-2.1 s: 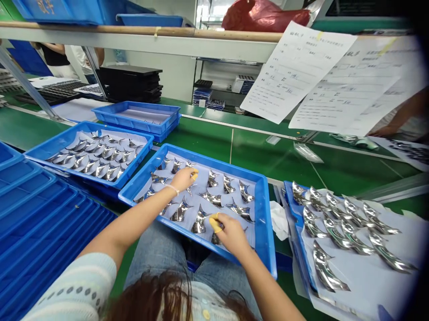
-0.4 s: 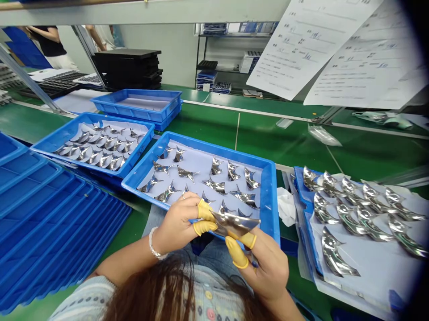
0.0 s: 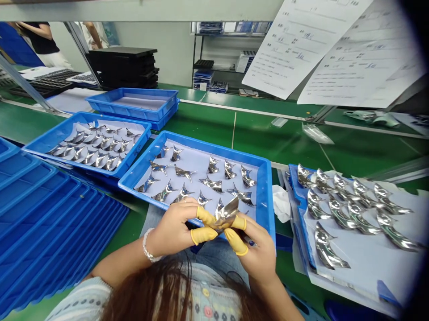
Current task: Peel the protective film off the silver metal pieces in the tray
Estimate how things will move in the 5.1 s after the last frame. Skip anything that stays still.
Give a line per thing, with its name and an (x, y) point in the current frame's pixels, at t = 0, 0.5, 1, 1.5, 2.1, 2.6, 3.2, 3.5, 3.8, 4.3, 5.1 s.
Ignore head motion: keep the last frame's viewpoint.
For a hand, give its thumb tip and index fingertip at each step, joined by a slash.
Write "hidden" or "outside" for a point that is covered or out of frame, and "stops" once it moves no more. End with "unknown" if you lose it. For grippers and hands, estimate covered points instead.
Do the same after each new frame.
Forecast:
curved silver metal piece: (226, 217) (213, 213) (216, 206) (216, 188) (196, 161) stops
curved silver metal piece: (176, 153) (176, 153) (176, 153) (176, 153) (176, 153) (179, 150) (239, 211) (246, 228) (248, 236) (256, 236) (242, 226)
thin pen-like tool: (247, 239) (246, 240) (244, 231) (233, 231) (231, 235) (233, 234) (262, 236) (266, 259) (268, 267) (265, 261) (251, 259)
left hand: (218, 233)/(213, 231) (207, 201)/(203, 210) (210, 199)/(206, 207) (215, 182)/(208, 190) (200, 155)/(196, 153) (186, 154)/(182, 151) (222, 215)/(215, 213) (225, 225)/(222, 224) (226, 232)/(224, 229) (228, 238)/(223, 236) (224, 226)/(230, 214)
right hand: (224, 228)/(219, 228) (226, 240)/(219, 248) (226, 229)/(223, 235) (230, 214)/(222, 215) (231, 212)/(222, 213) (229, 210)/(220, 211) (234, 225)/(231, 226) (237, 242)/(240, 251) (238, 249)/(240, 256) (240, 243)/(235, 247) (232, 240)/(229, 238)

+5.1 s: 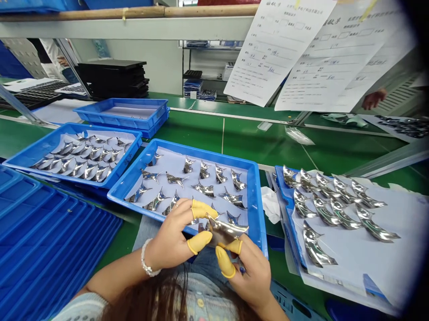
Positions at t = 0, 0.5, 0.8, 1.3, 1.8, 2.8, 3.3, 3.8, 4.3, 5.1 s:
curved silver metal piece: (225, 232) (216, 233) (215, 234) (220, 232) (217, 229) (224, 250) (222, 256) (220, 239) (206, 225) (207, 223)
thin pen-like tool: (239, 265) (232, 266) (230, 263) (234, 259) hidden hidden hidden hidden (227, 249) (236, 243)
left hand: (211, 233)/(216, 220) (209, 224)/(208, 223) (207, 222)/(205, 224) (213, 239)/(212, 233) (207, 232)/(203, 233) (208, 237)/(209, 236) (206, 235)/(210, 237) (207, 237)/(206, 236) (210, 217)/(204, 222) (206, 211)/(203, 218)
right hand: (220, 246)/(218, 245) (216, 247)/(215, 246) (215, 244)/(213, 246) (219, 243)/(218, 246) (239, 233)/(225, 228) (238, 278)/(240, 267) (235, 288)/(241, 275) (237, 269)/(232, 268) (206, 250)/(211, 254) (220, 239)/(211, 232)

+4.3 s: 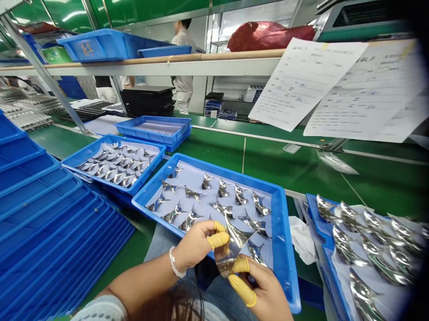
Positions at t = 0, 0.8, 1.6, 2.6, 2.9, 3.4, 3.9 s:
curved silver metal piece: (231, 245) (237, 242) (243, 242) (240, 243) (239, 245) (317, 242) outside
thin pen-like tool: (250, 279) (261, 274) hidden (263, 285) (263, 287) hidden hidden
left hand: (233, 238)/(225, 243) (229, 232)/(225, 238) (234, 245)/(235, 239) (232, 245)/(228, 251) (231, 248)/(228, 252) (225, 235)/(227, 221) (222, 238)/(225, 236)
right hand: (227, 274)/(231, 281) (243, 265)/(233, 255) (249, 268)/(245, 263) (236, 275)/(240, 282) (236, 276)/(240, 285) (312, 270)/(308, 264) outside

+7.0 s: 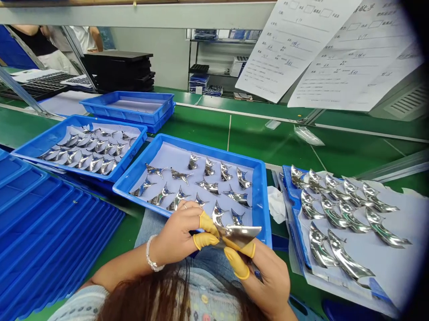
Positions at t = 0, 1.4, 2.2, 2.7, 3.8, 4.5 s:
curved silver metal piece: (237, 235) (223, 234) (222, 226) (226, 226) (182, 155) (180, 159)
thin pen-like tool: (255, 270) (251, 247) (243, 239) (251, 245) hidden hidden
left hand: (220, 244)/(216, 238) (221, 219)/(215, 227) (219, 222)/(215, 224) (222, 228)/(214, 230) (196, 156)/(192, 155) (116, 177)/(114, 174)
right hand: (230, 250)/(224, 247) (232, 245)/(223, 248) (233, 235)/(227, 236) (236, 253)/(232, 247) unknown

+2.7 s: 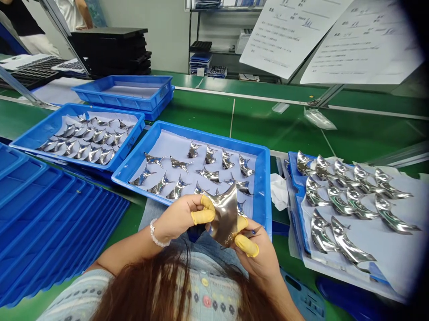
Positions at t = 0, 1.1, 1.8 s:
curved silver metal piece: (225, 215) (181, 143) (179, 148)
left hand: (219, 217)/(211, 218) (196, 143)/(192, 143) (114, 167)/(112, 164)

